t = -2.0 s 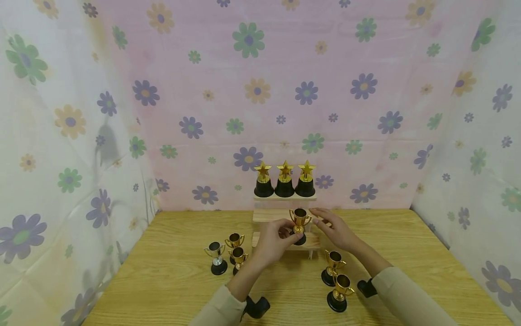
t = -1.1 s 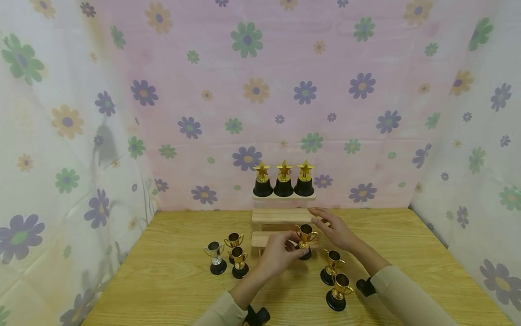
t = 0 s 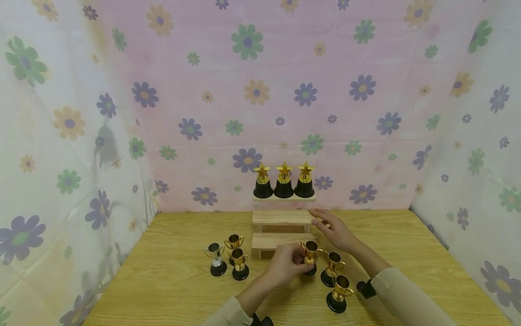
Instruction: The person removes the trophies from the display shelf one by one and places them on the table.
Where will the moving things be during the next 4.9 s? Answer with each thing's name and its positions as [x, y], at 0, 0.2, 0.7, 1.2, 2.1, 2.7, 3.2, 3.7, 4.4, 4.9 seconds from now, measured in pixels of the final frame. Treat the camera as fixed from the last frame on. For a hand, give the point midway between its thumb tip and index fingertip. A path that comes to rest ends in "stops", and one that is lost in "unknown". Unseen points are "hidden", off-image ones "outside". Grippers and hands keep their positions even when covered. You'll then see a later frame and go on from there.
left hand: [306, 263] [306, 266] [308, 269] [307, 272] [292, 260] [273, 225] [262, 207] [252, 184] [254, 179] [256, 181]

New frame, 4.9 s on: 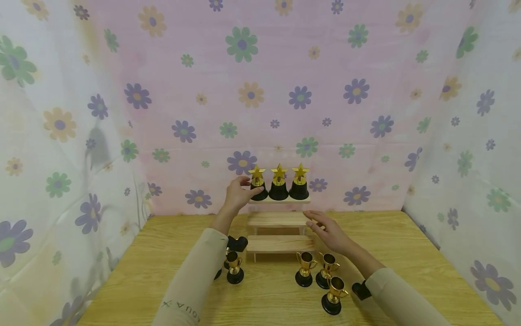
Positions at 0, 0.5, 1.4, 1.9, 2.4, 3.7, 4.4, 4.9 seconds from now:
gold star trophy: [258, 184] [258, 184] [255, 184] [254, 184] [254, 185] [259, 191] [263, 197] [269, 205]
left hand: [251, 183] [253, 183] [251, 183] [250, 182] [249, 183] [255, 189] [259, 196] [264, 203]

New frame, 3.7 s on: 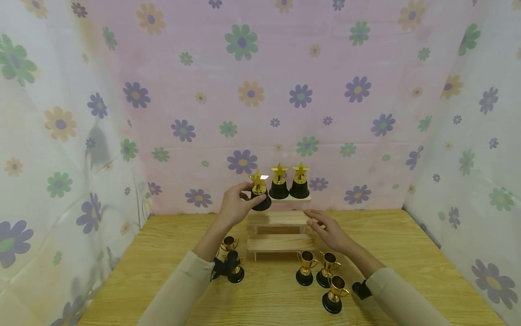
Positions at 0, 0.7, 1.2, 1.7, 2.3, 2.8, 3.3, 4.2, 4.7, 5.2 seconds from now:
gold star trophy: [260, 192] [264, 198] [269, 206] [274, 214] [278, 225] [280, 234] [279, 239] [282, 254] [281, 260] [282, 263]
left hand: [255, 190] [259, 196] [264, 204] [270, 213] [275, 222] [276, 232] [276, 237] [279, 255] [279, 260] [280, 263]

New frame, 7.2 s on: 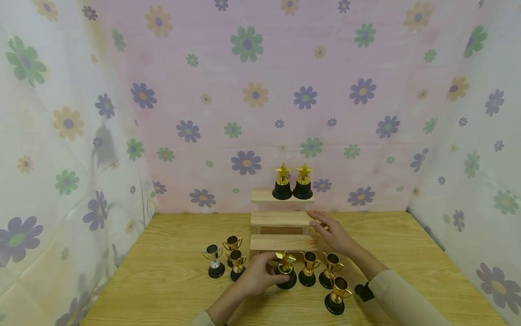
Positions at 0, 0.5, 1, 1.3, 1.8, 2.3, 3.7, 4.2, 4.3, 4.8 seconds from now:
left hand: [283, 271] [277, 269] [270, 270] [267, 271] [269, 254] [265, 234] [268, 197] [270, 189] stops

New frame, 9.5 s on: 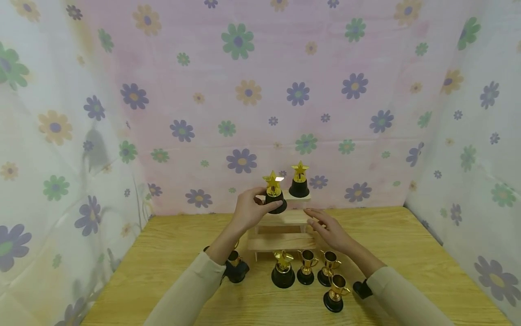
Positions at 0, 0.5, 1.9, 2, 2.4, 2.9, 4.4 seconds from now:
gold star trophy: [274, 192] [274, 200] [268, 213] [267, 215] [264, 223] [261, 241] [288, 288]
left hand: [270, 194] [270, 201] [263, 215] [263, 216] [260, 224] [258, 242] [287, 294]

